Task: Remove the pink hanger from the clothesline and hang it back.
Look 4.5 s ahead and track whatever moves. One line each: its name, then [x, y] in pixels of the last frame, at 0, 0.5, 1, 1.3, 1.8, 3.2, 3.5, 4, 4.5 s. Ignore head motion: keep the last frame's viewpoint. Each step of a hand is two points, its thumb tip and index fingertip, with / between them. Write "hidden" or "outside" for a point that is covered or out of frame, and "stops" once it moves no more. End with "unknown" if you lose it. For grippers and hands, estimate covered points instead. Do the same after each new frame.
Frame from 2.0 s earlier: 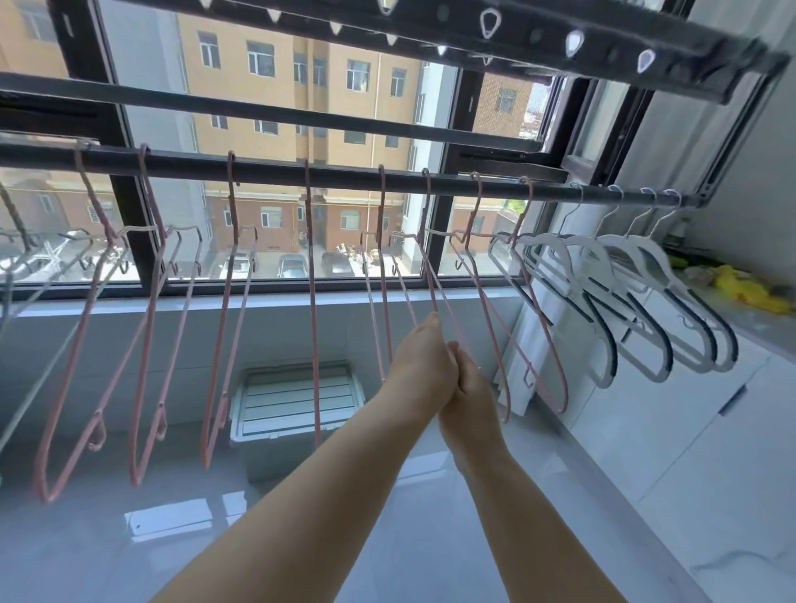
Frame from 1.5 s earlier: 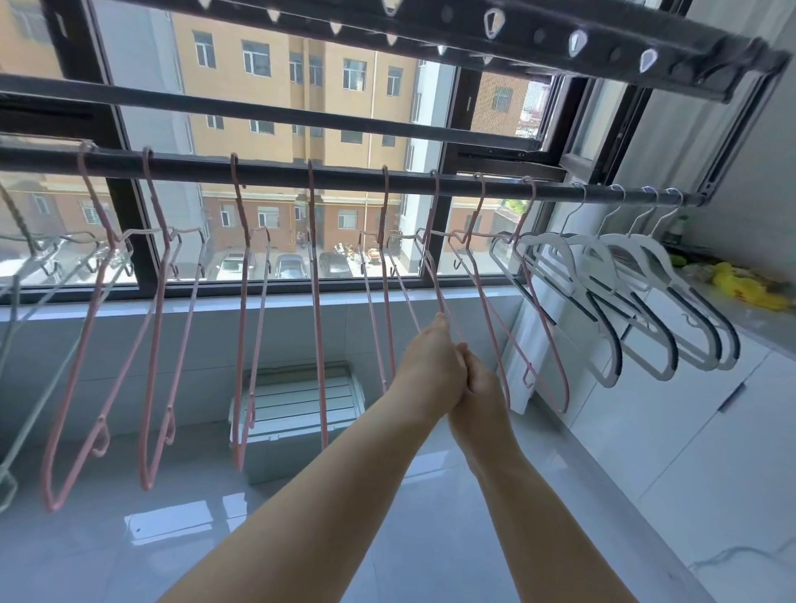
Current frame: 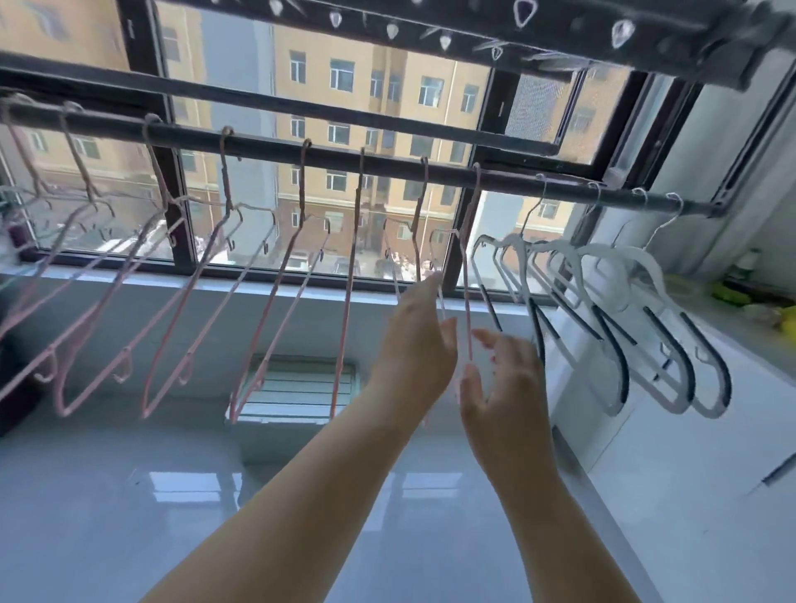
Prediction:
pink hanger: [463, 292] [475, 290] [478, 286] [479, 293] stops
white hanger with black grips: [512, 296] [512, 296] [512, 296] [520, 290] [537, 292] [531, 289] [532, 286] [538, 303] [539, 301]
white hanger with black grips: [575, 308] [575, 308] [575, 308] [575, 308] [575, 308] [591, 298] [588, 296] [593, 307] [593, 307]
left hand: [450, 312]/[437, 267] [483, 342]/[489, 337] [520, 322]/[509, 281] [544, 330]/[545, 334] [559, 327]/[565, 324] [582, 338]/[547, 300] [579, 335]/[547, 300] [566, 307]/[526, 268] [563, 318]/[527, 279]
right hand: [467, 360]/[472, 323] [483, 356]/[463, 350] [533, 355]/[535, 327] [531, 350]/[527, 337] [563, 335]/[543, 341] [616, 340]/[597, 330] [607, 338]/[591, 329] [660, 335]/[654, 318] [666, 333]/[651, 320]

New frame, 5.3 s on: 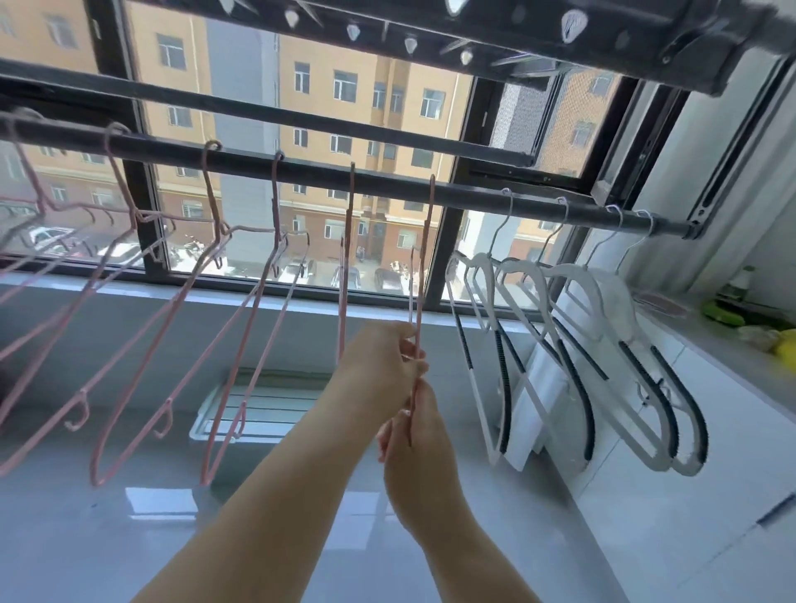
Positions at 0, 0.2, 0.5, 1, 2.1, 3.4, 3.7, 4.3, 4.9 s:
pink hanger: [255, 323] [255, 323] [255, 323] [255, 323] [239, 303] [261, 315] stops
pink hanger: [343, 305] [343, 305] [343, 299] [350, 327] stops
pink hanger: [419, 311] [427, 314] [422, 325] [442, 339] [442, 339] [442, 339] [442, 339] [442, 339] hidden
pink hanger: [178, 317] [178, 317] [178, 317] [178, 317] [178, 317] [194, 311] [205, 309] [175, 290] [170, 312]
pink hanger: [99, 305] [99, 305] [99, 305] [99, 305] [99, 305] [99, 305] [99, 305] [90, 293] [55, 295]
pink hanger: [31, 255] [31, 255] [31, 255] [31, 255] [31, 255] [31, 255] [31, 255] [31, 255] outside
left hand: [422, 363]/[422, 327] [434, 357]/[430, 320] [344, 330]/[336, 282] [355, 373]/[355, 348] [185, 439]/[217, 407] [102, 476]/[110, 437] [125, 473]/[131, 455] outside outside
right hand: [403, 410]/[384, 375] [417, 403]/[392, 380] [415, 397]/[442, 351] [338, 425]/[325, 378] [214, 365]/[193, 351] [128, 370]/[169, 332] [165, 368]/[188, 318] [60, 337]/[94, 273] outside

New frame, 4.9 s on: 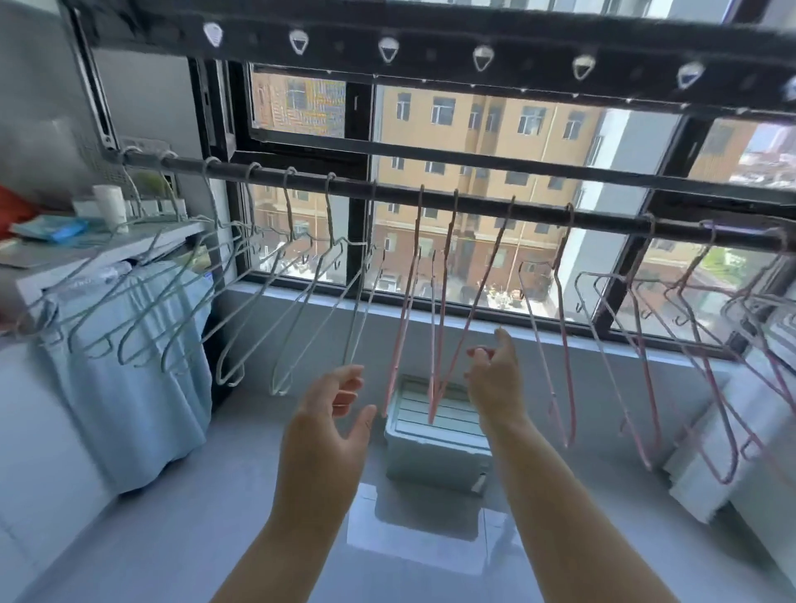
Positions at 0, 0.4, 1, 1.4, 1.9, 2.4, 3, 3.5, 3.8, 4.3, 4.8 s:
pink hanger: [479, 311] [486, 308] [504, 315] [511, 319] [493, 318] stops
pink hanger: [440, 311] [440, 311] [447, 306] [464, 308] [450, 311] stops
pale green hanger: [311, 288] [311, 288] [311, 288] [311, 288] [311, 288] [311, 288] [311, 288] [307, 280] [315, 281] [321, 282] [284, 273]
left hand: [374, 408]/[370, 370] [430, 391]/[417, 346] [445, 391]/[447, 350] [455, 394]/[460, 354] [337, 360]/[329, 310] [316, 393]/[317, 360] [275, 344]/[275, 313] [215, 325]/[212, 294] [184, 332]/[181, 304] [180, 336]/[178, 308] [135, 334]/[133, 305]
right hand: [476, 350]/[489, 326] [474, 334]/[473, 318] [505, 337]/[499, 314] [513, 337]/[506, 318] [360, 349]/[372, 313] [334, 339]/[350, 323] [348, 333]/[346, 320] [270, 316]/[293, 278] [284, 327]/[311, 288] [297, 322]/[320, 297] [233, 314]/[266, 278]

